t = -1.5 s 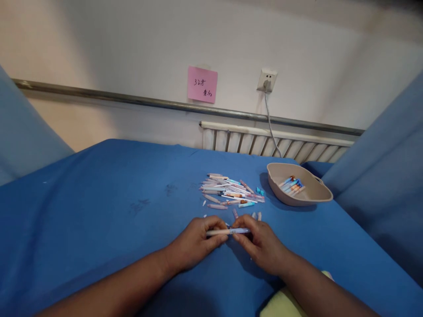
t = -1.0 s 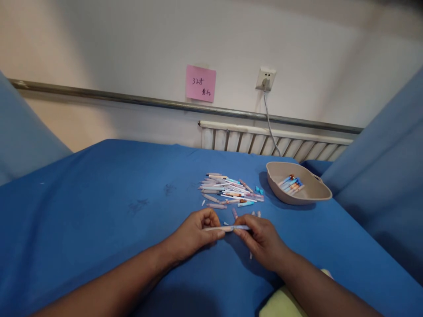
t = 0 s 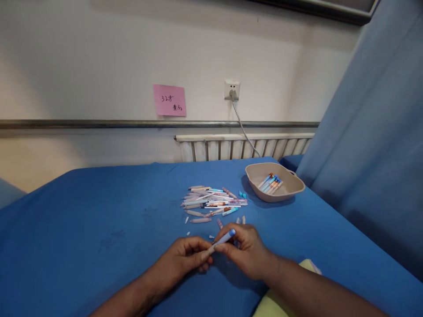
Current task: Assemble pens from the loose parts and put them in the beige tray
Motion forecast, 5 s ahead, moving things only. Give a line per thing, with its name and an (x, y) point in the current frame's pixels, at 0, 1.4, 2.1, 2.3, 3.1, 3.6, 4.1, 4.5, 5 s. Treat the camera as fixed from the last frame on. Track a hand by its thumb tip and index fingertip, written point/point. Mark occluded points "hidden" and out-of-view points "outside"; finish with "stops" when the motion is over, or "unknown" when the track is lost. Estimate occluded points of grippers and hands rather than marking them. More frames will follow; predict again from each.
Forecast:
pale blue pen: (221, 242) (220, 246) (218, 240) (217, 242) (191, 217) (204, 227) (211, 234) (210, 235) (209, 239)
left hand: (214, 255)/(215, 257) (216, 255)/(223, 250) (216, 253)/(217, 255) (215, 254)/(214, 259) (191, 222)/(198, 223) (202, 230)/(207, 237) (206, 240)/(214, 237) (206, 242)/(213, 241) (206, 244)/(213, 245)
right hand: (215, 247)/(216, 247) (217, 254)/(214, 250) (216, 250)/(212, 244) (219, 243)/(217, 243) (233, 222)/(232, 226) (219, 244)/(215, 244) (228, 228)/(221, 226) (228, 228)/(220, 226) (226, 232)/(224, 231)

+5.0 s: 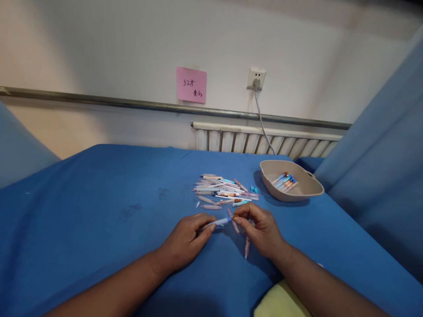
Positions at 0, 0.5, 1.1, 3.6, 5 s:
pale blue pen: (219, 223) (223, 224) (223, 225) (273, 174) (279, 179)
left hand: (216, 227)/(222, 229) (220, 227)/(221, 235) (220, 228)/(220, 237) (290, 161)/(286, 158) (212, 205)/(215, 204)
right hand: (236, 220)/(234, 218) (240, 213)/(236, 221) (237, 216)/(238, 225) (231, 210)/(224, 208) (252, 192)/(248, 202)

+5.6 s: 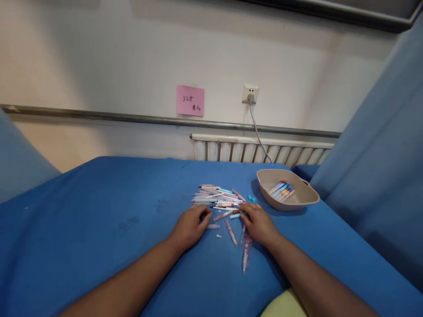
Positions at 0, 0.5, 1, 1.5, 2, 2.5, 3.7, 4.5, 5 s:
white ink refill with dark tip: hidden (226, 214) (226, 214) (226, 214) (221, 212) (222, 212) (226, 217) (236, 214) (236, 217)
left hand: (210, 215)/(211, 218) (211, 214)/(216, 213) (215, 215)/(216, 216) (212, 213)/(212, 217) (209, 218)/(211, 220) (207, 217)/(211, 218) (206, 219)/(208, 221) (218, 216)/(216, 216) (227, 221)/(223, 222)
right hand: (242, 214)/(236, 210) (241, 216)/(242, 217) (243, 217)/(241, 219) (238, 218)/(237, 222) (235, 218)/(234, 219) (238, 221)/(232, 214) (244, 207)/(245, 217) (254, 203)/(253, 210) (250, 207)/(250, 211)

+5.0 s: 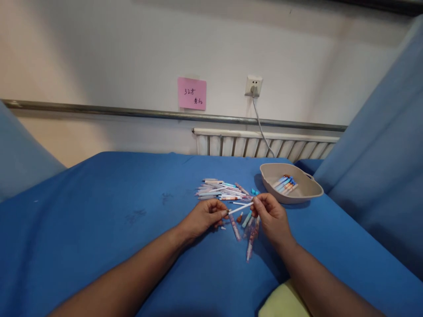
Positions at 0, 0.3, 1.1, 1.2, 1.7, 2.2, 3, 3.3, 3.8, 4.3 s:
white ink refill with dark tip: (241, 208) (255, 204) (252, 207) (250, 207) (253, 208) (259, 201) (265, 199) (264, 199) stops
translucent lower pen barrel: (215, 221) (215, 221) (215, 221) (215, 221) (215, 221) (215, 221) (215, 221) (215, 221) (220, 224) (231, 215)
left hand: (231, 213)/(226, 214) (234, 214)/(231, 214) (236, 219)/(233, 218) (238, 219)/(234, 219) (238, 215)/(232, 213) (228, 201)/(226, 203) (215, 204)/(212, 207) (216, 221)/(217, 222) (221, 225)/(220, 226) (234, 218)/(230, 221)
right hand: (254, 200)/(253, 203) (251, 204)/(249, 206) (248, 206)/(246, 209) (246, 208)/(245, 212) (242, 208)/(242, 216) (250, 201)/(248, 203) (256, 198)/(256, 201) (255, 198)/(255, 202) (256, 197)/(256, 201) (251, 201)/(250, 205)

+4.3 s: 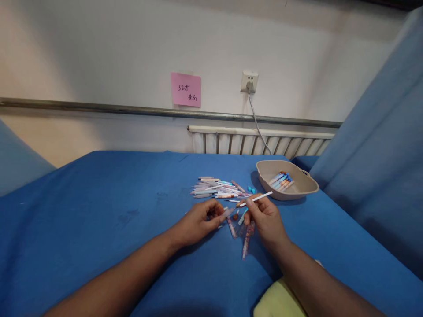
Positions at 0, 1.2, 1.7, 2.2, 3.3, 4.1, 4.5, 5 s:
white ink refill with dark tip: (255, 199) (240, 210) (238, 217) (232, 216) (226, 208) hidden hidden hidden
translucent lower pen barrel: (226, 214) (231, 222) (230, 229) (220, 229) (219, 215) (228, 223) (231, 220) (232, 219)
pink patterned upper pen barrel: (246, 243) (246, 243) (246, 243) (246, 243) (253, 202) (246, 208) (249, 205) (250, 204)
left hand: (228, 217)/(225, 220) (233, 225)/(235, 223) (235, 227)/(236, 226) (233, 220)/(234, 221) (227, 213)/(227, 214) (237, 231)/(236, 214) (238, 226)/(233, 234) (237, 226)/(233, 233)
right hand: (246, 199)/(245, 204) (255, 195)/(245, 195) (243, 202)/(243, 209) (240, 207)/(239, 211) (246, 207)/(251, 208) (239, 210)/(241, 212) (245, 205)/(246, 207) (246, 206)/(245, 207)

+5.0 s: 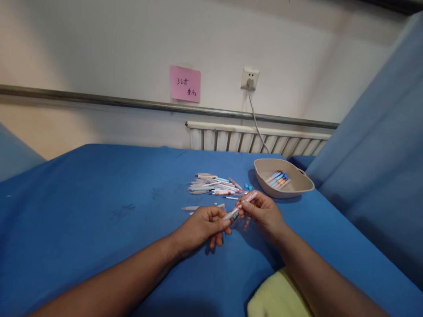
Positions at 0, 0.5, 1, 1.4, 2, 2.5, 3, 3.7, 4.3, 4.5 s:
translucent lower pen barrel: (229, 216) (229, 215) (221, 213) (219, 215) stops
pink patterned upper pen barrel: (248, 201) (249, 200) (245, 208) (243, 212) (239, 214) (238, 218) (237, 218) (236, 215) (236, 215) (233, 218)
left hand: (234, 222)/(230, 230) (235, 221)/(230, 227) (230, 216)/(229, 220) (229, 217)/(229, 219) (228, 219)/(229, 220) (228, 221)/(230, 223) (227, 220)/(229, 223) (229, 218)/(229, 223) (227, 218)/(227, 213) (228, 220)/(227, 224)
right hand: (243, 203)/(243, 204) (242, 202)/(245, 196) (240, 213)/(243, 210) (238, 215)/(238, 217) (236, 218)/(237, 220) (234, 221)/(234, 222) stops

